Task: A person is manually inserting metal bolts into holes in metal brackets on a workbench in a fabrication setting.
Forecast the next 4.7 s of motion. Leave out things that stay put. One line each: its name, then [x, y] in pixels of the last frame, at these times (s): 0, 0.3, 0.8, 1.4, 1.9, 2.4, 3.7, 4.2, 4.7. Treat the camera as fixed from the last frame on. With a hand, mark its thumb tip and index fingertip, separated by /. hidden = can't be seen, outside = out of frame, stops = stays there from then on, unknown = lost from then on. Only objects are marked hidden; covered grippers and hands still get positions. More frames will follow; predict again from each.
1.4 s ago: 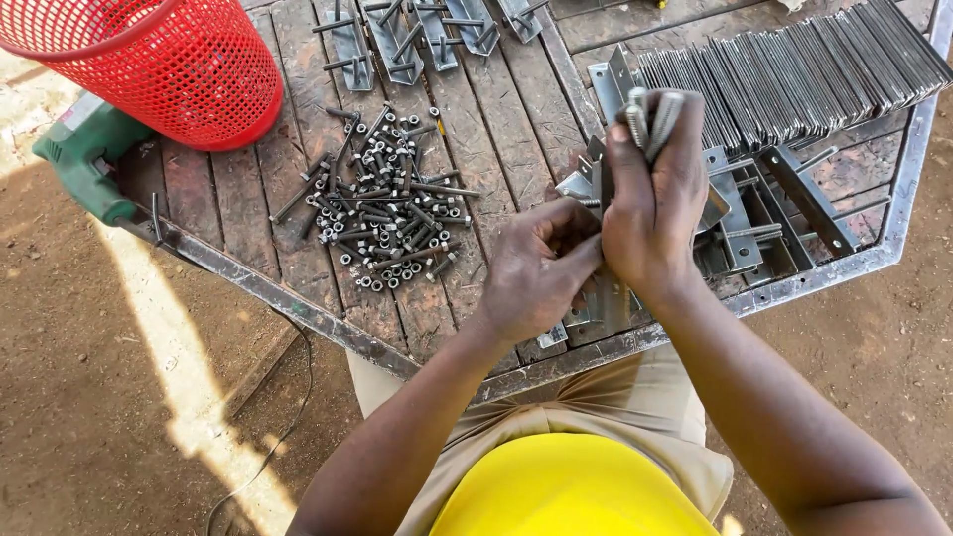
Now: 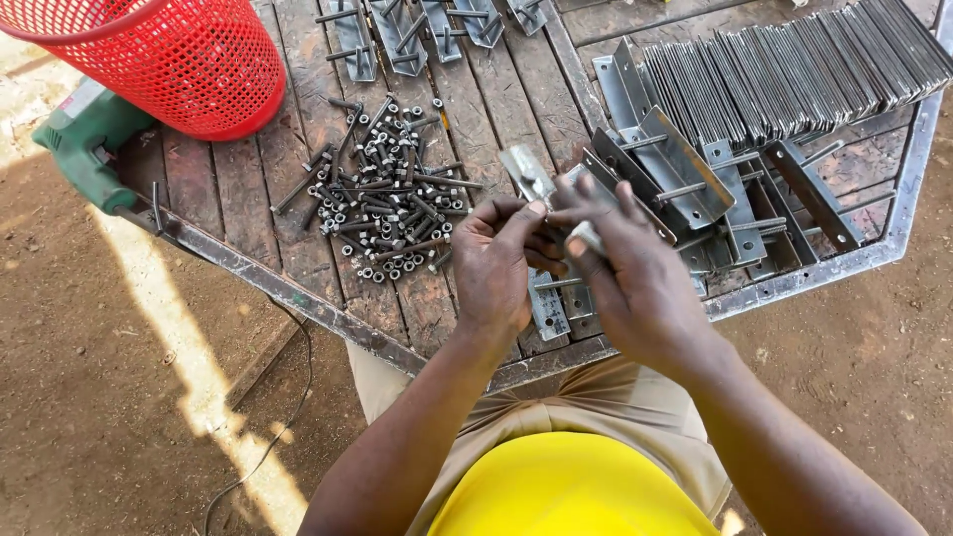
steel angle bracket: [542, 197] [544, 214] [571, 255] [561, 278] stops
steel angle bracket: [630, 85] [630, 85] [630, 85] [629, 77] [609, 52] [608, 96] [520, 191] [528, 189] [631, 146]
handful of metal bolts: [585, 238] [707, 226] [809, 187] [804, 151] [801, 115] [711, 99] [580, 213] hidden hidden
left hand: [541, 205]/[543, 213] [536, 207]/[533, 215] [575, 221]/[571, 238] [646, 73]/[611, 71] [598, 55]/[595, 67] [581, 110]/[592, 123] [509, 198]/[518, 209] [522, 209]/[532, 221] [639, 169]/[649, 167]
right hand: [574, 244]/[548, 216] [659, 212]/[632, 197] [790, 172]/[768, 159] [777, 157]/[797, 160] [794, 123]/[783, 114] [719, 101]/[714, 109] [586, 209]/[583, 210] [528, 274]/[532, 193] [667, 208]/[671, 190]

